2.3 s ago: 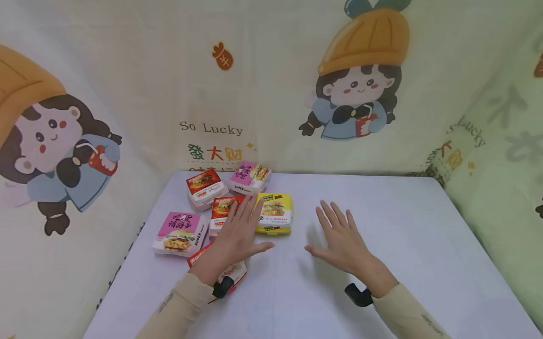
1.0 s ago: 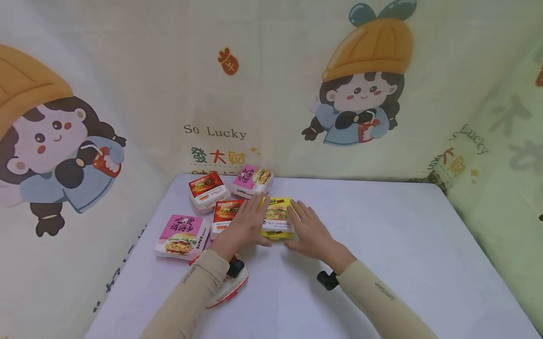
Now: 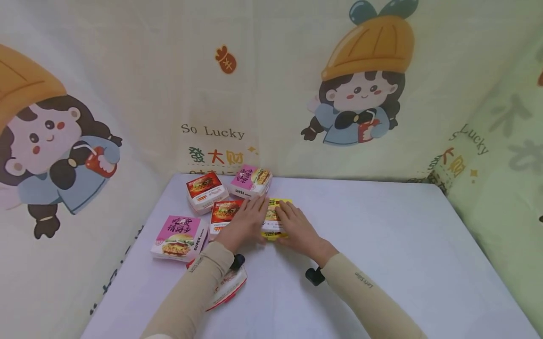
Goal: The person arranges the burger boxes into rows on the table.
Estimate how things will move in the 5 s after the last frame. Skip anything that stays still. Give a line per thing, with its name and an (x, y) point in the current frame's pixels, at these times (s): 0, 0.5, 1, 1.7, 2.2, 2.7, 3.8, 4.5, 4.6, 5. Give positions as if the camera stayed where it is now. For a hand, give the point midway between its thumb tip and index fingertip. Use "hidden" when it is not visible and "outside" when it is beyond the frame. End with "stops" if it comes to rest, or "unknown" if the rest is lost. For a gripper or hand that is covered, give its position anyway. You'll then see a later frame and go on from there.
yellow burger box: (274, 219) (275, 219) (277, 220) (296, 218) (309, 218) (321, 216) (337, 216) stops
left hand: (268, 222) (269, 221) (275, 221) (294, 219) (308, 218) (319, 216) (334, 216) (334, 220) (332, 219) (321, 216)
right hand: (275, 226) (276, 227) (280, 224) (299, 223) (313, 221) (325, 219) (343, 218) (343, 222) (343, 222) (338, 222)

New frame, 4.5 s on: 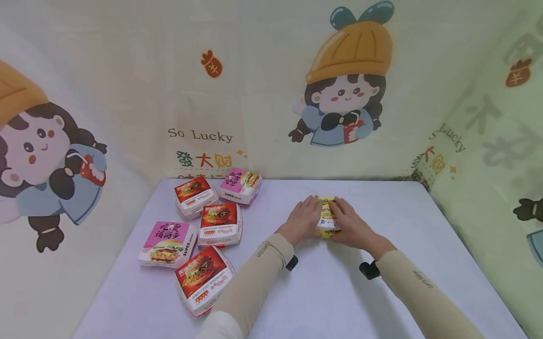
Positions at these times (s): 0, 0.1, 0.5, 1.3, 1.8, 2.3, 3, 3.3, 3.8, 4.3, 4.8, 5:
pink burger box: (241, 186) (241, 186) (241, 186) (241, 186) (241, 186) (241, 186) (240, 184) (240, 184) (241, 185) (244, 183) (256, 191) (261, 196)
left hand: (322, 219) (321, 219) (309, 215) (274, 207) (253, 204) (244, 195) (241, 189) (240, 188) (238, 189) (244, 187) (255, 194) (260, 199)
right hand: (331, 221) (331, 221) (326, 221) (301, 211) (279, 207) (265, 200) (251, 196) (248, 196) (248, 198) (250, 194) (258, 201) (259, 204)

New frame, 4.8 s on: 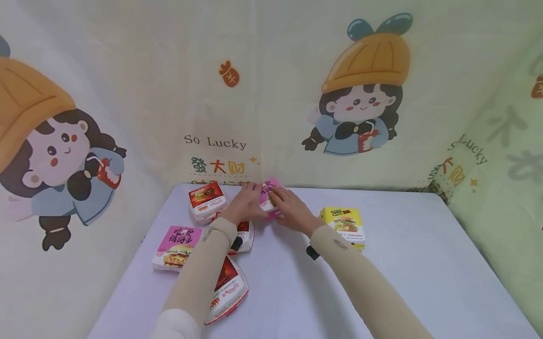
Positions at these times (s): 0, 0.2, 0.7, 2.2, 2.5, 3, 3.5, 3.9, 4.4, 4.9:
pink burger box: (268, 198) (273, 203) (279, 215) (291, 227) stops
left hand: (267, 200) (272, 206) (279, 217) (286, 231) (286, 233) (283, 233) (266, 229) (253, 229) (230, 233) (224, 234)
right hand: (270, 208) (271, 211) (280, 219) (293, 235) (292, 235) (291, 236) (281, 236) (270, 235) (252, 240) (237, 242)

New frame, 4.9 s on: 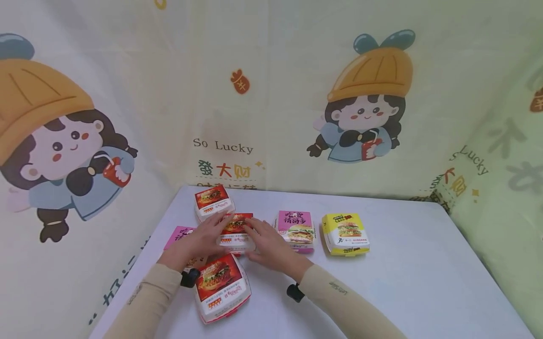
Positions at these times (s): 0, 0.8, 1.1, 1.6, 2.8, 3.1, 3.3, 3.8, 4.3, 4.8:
red and white burger box: (236, 233) (236, 233) (236, 232) (238, 233) (247, 229) stops
left hand: (230, 235) (228, 236) (229, 234) (234, 232) (243, 228) (243, 229) (240, 229) (234, 231) (220, 240) (213, 254)
right hand: (242, 243) (237, 250) (236, 244) (236, 244) (247, 239) (248, 239) (250, 240) (253, 239) (251, 243) (244, 254)

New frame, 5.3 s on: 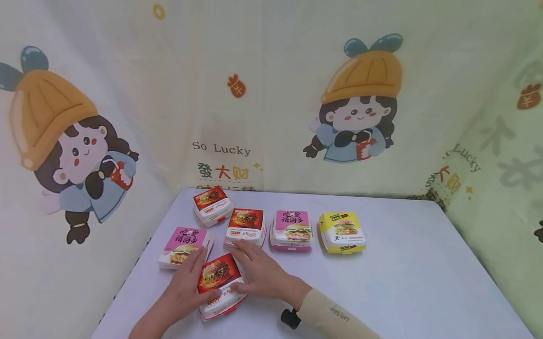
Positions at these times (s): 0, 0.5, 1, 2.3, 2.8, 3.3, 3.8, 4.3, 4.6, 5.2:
red and white burger box: (220, 285) (220, 285) (221, 285) (226, 283) (234, 281) (244, 281) (252, 280) (264, 280) (270, 280) (287, 281)
left hand: (213, 271) (216, 279) (218, 289) (224, 286) (234, 285) (243, 284) (252, 284) (263, 284) (268, 284) (286, 285)
right hand: (226, 270) (222, 289) unknown

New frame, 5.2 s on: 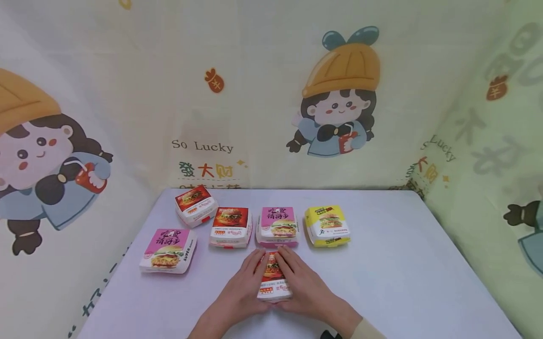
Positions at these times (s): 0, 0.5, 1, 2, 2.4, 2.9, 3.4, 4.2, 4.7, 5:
red and white burger box: (273, 278) (280, 279) (290, 280) (307, 278) (314, 278) (322, 278) (330, 280) (338, 278) stops
left hand: (272, 282) (276, 283) (287, 283) (304, 280) (310, 280) (320, 282) (328, 284) (335, 283) (337, 284) (340, 286)
right hand: (273, 283) (282, 283) (294, 283) (311, 282) (317, 282) (326, 283) (335, 283) (340, 281) (341, 275) (345, 275)

